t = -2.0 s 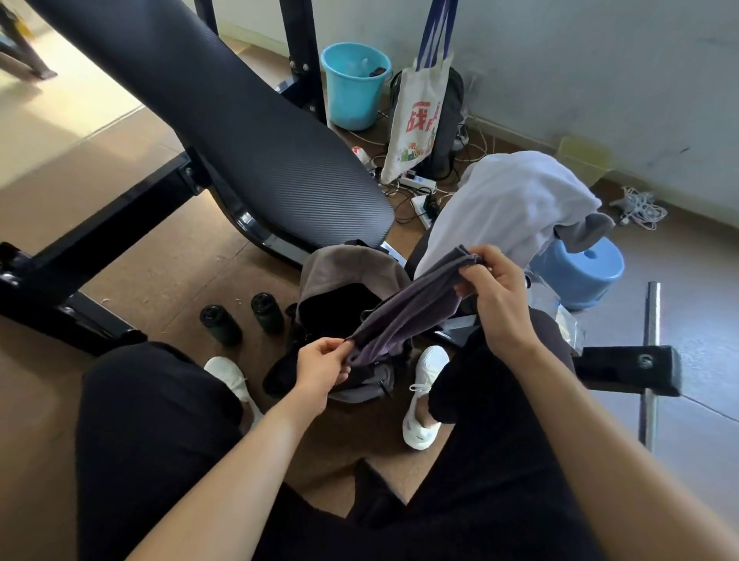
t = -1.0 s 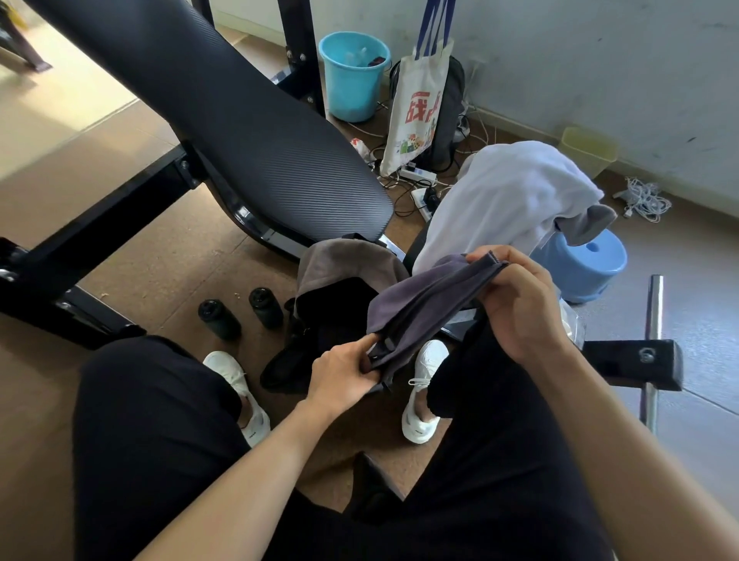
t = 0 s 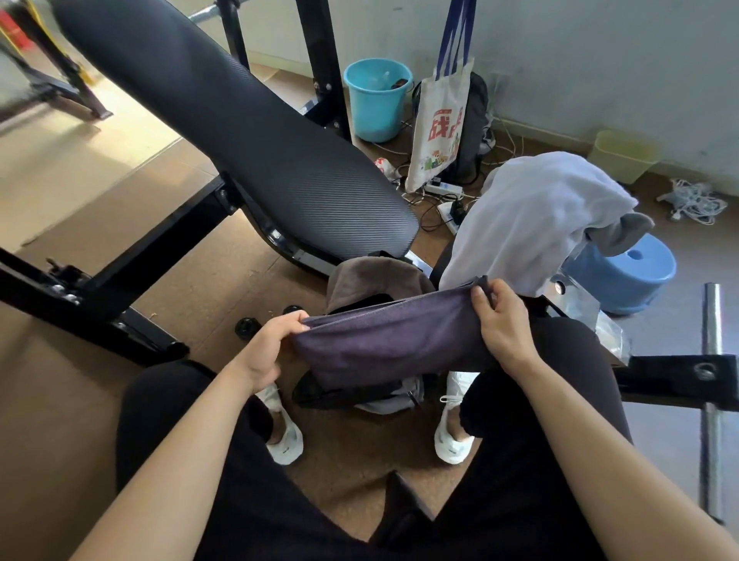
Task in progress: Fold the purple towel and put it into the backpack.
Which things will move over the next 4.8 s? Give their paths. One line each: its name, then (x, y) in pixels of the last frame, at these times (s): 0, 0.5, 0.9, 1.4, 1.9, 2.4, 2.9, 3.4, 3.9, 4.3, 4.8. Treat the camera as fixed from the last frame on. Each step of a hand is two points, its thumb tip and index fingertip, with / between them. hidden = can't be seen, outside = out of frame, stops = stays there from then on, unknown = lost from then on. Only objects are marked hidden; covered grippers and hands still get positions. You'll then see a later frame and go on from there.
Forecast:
purple towel: (393, 340) (399, 342) (390, 345) (386, 367) (392, 367) (403, 343) (392, 338) (407, 324) (403, 320) (403, 334) (395, 348)
left hand: (310, 329)/(310, 336) (332, 327)/(332, 317) (309, 317)/(302, 310) (369, 337)/(359, 314) (360, 324)/(360, 303) (385, 339)/(362, 316) (381, 349)/(377, 313) (363, 354)/(362, 321) (347, 333)/(347, 321) (354, 324)/(355, 324) (382, 359)/(364, 319)
right hand: (475, 285)/(476, 300) (482, 288)/(477, 305) (475, 293)/(473, 310) (401, 331)/(399, 340) (399, 344)/(395, 337) (436, 311)/(420, 312) (399, 351)/(401, 315) (405, 351)/(437, 290) (406, 337)/(443, 285) (409, 354)/(422, 288) (398, 378)/(403, 317)

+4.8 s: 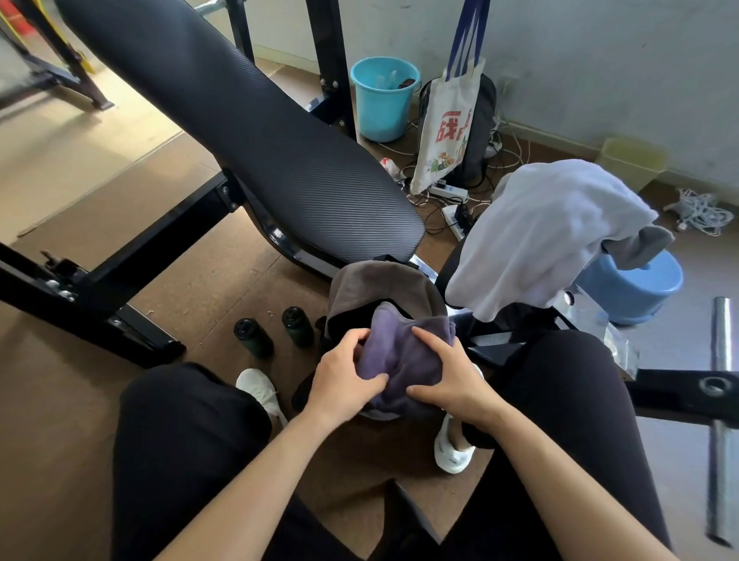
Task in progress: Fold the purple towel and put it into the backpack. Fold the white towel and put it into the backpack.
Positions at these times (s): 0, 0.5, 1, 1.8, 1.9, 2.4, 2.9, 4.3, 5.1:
purple towel: (402, 359) (419, 345) (398, 373) (392, 328) (390, 335) (388, 348) hidden hidden hidden
left hand: (388, 369)/(370, 326) (409, 378)/(415, 347) (404, 387)/(401, 345) (376, 348)/(390, 334) (378, 356)/(386, 338) (376, 359)/(376, 350) (396, 339)/(384, 338) (547, 177)/(526, 178) (576, 186)/(587, 172)
right hand: (404, 390)/(411, 326) (422, 335)/(412, 331) (406, 351)/(405, 323) (417, 318)/(415, 283) (417, 316)/(416, 282) (414, 313)/(417, 280) (415, 313)/(419, 283) (546, 264)/(581, 227) (601, 228)/(673, 155)

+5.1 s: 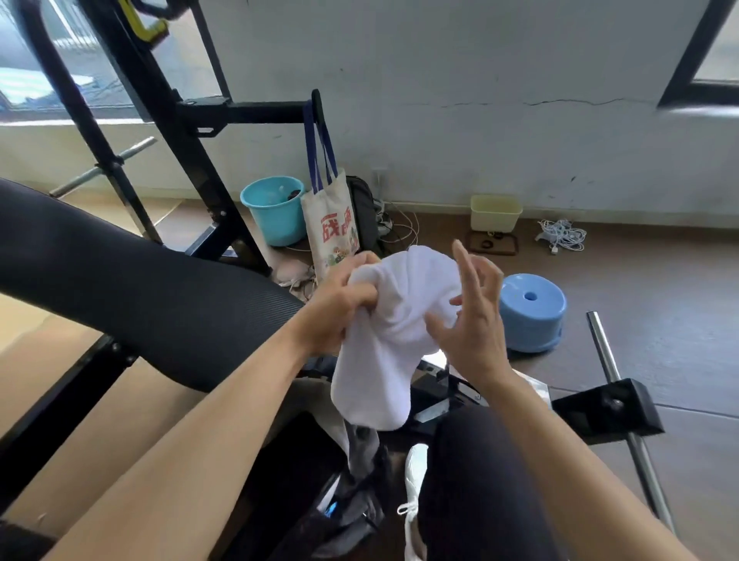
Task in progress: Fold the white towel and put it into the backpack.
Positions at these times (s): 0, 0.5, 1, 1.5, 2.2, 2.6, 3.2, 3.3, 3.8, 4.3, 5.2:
white towel: (393, 324) (409, 321) (517, 252) (438, 323) (225, 450) (250, 547) (273, 531) (273, 538) (244, 557) (290, 501) (286, 550)
left hand: (378, 300)/(381, 288) (374, 314)/(382, 314) (413, 334)/(428, 289) (388, 334)/(404, 308) (206, 401)/(219, 402) (212, 523)/(234, 494) outside (207, 546)/outside (236, 519)/(234, 516) (218, 529)/(197, 545) (260, 508)/(271, 514)
right hand: (432, 314)/(451, 249) (422, 266)/(418, 265) (558, 200)/(548, 192) (448, 262)/(442, 244) (235, 450)/(226, 357) (257, 510)/(279, 500) (328, 454)/(353, 476) (335, 437)/(357, 456) (279, 552)/(288, 529) (352, 427)/(356, 438) (278, 534)/(295, 542)

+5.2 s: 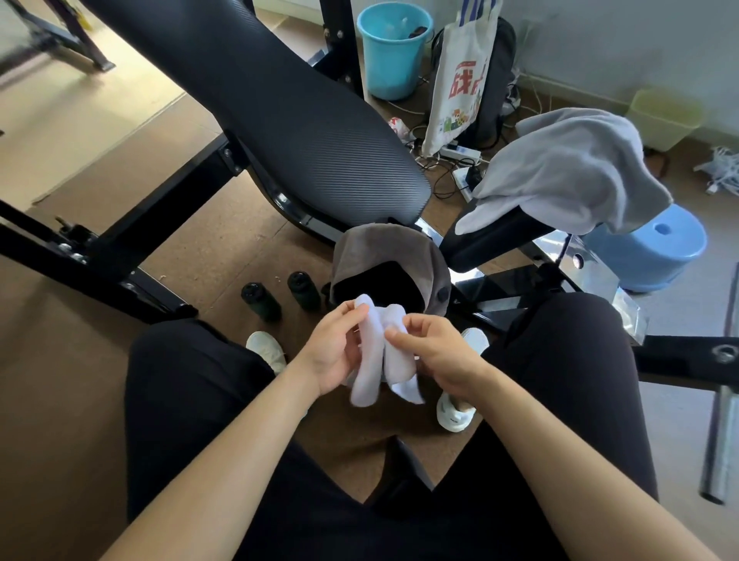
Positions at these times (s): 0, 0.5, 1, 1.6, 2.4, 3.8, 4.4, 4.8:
white towel: (382, 347) (391, 338) (390, 326) (396, 331) (400, 321) (429, 298) (380, 284) (377, 250)
left hand: (369, 309)/(375, 317) (369, 305)/(383, 302) (378, 311)/(376, 310) (400, 325)/(398, 313) (378, 322)/(382, 314) (359, 315)/(353, 317) (290, 243)/(292, 239) (292, 221)/(294, 216)
right hand: (385, 331)/(392, 344) (400, 312)/(393, 323) (408, 323)/(401, 321) (415, 328)/(404, 318) (424, 288)/(424, 292) (512, 242)/(515, 244) (493, 247)/(495, 247) (471, 221)/(477, 229)

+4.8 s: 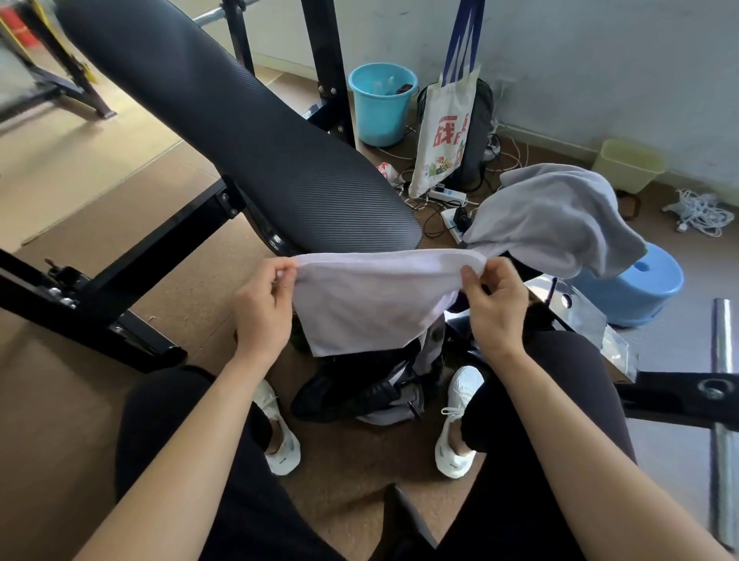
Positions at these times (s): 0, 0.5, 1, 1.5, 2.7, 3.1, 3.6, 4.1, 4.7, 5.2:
white towel: (375, 297) (383, 319) (376, 334) (385, 337) (396, 329) (416, 320) (430, 321) (436, 315) (458, 311) (460, 314)
left hand: (292, 271)/(294, 265) (291, 288)/(295, 285) (362, 314)/(368, 314) (382, 338)/(380, 312) (397, 335)/(382, 300) (377, 342)/(382, 330) (404, 350)/(397, 353) (418, 389)/(415, 383) (391, 360)/(384, 348) (405, 384)/(403, 390)
right hand: (465, 268)/(470, 276) (461, 277)/(464, 289) (379, 325)/(378, 327) (382, 332)/(390, 322) (386, 304)/(392, 300) (433, 277)/(436, 279) (453, 278)/(457, 286) (466, 266)/(471, 274) (508, 254)/(515, 264) (504, 265)/(507, 272)

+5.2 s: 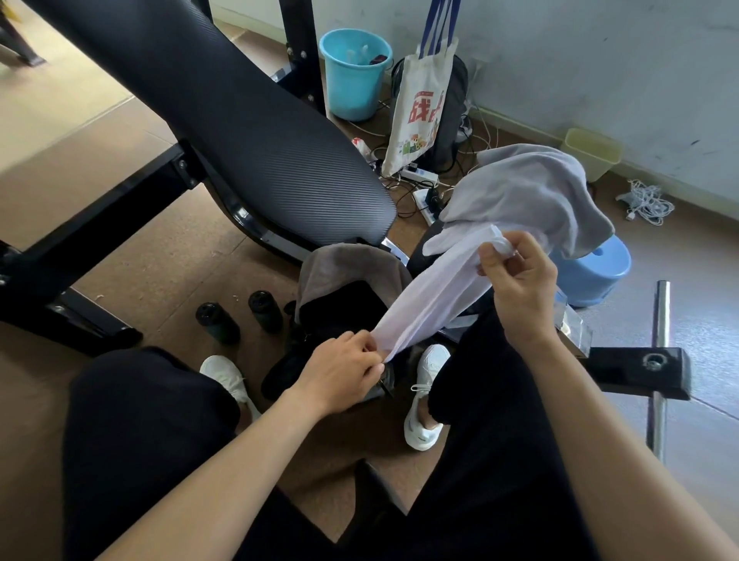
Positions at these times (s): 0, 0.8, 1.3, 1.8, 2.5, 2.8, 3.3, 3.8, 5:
white towel: (439, 291) (423, 297) (415, 307) (372, 305) (357, 327) (362, 322) (368, 343) (379, 339) (374, 321)
left hand: (381, 361)/(378, 368) (362, 351)/(355, 333) (365, 358)/(361, 341) (282, 317)/(282, 314) (271, 278)/(298, 303) (275, 289)/(267, 271) (352, 318)/(362, 297) (362, 308)/(362, 279) (365, 338)/(346, 300)
right hand: (485, 242)/(488, 250) (483, 296)/(464, 293) (468, 292)/(447, 290) (450, 281)/(452, 280) (443, 278)/(445, 301) (447, 276)/(444, 302) (389, 293)/(391, 314) (371, 321)/(389, 311) (365, 355)/(367, 301)

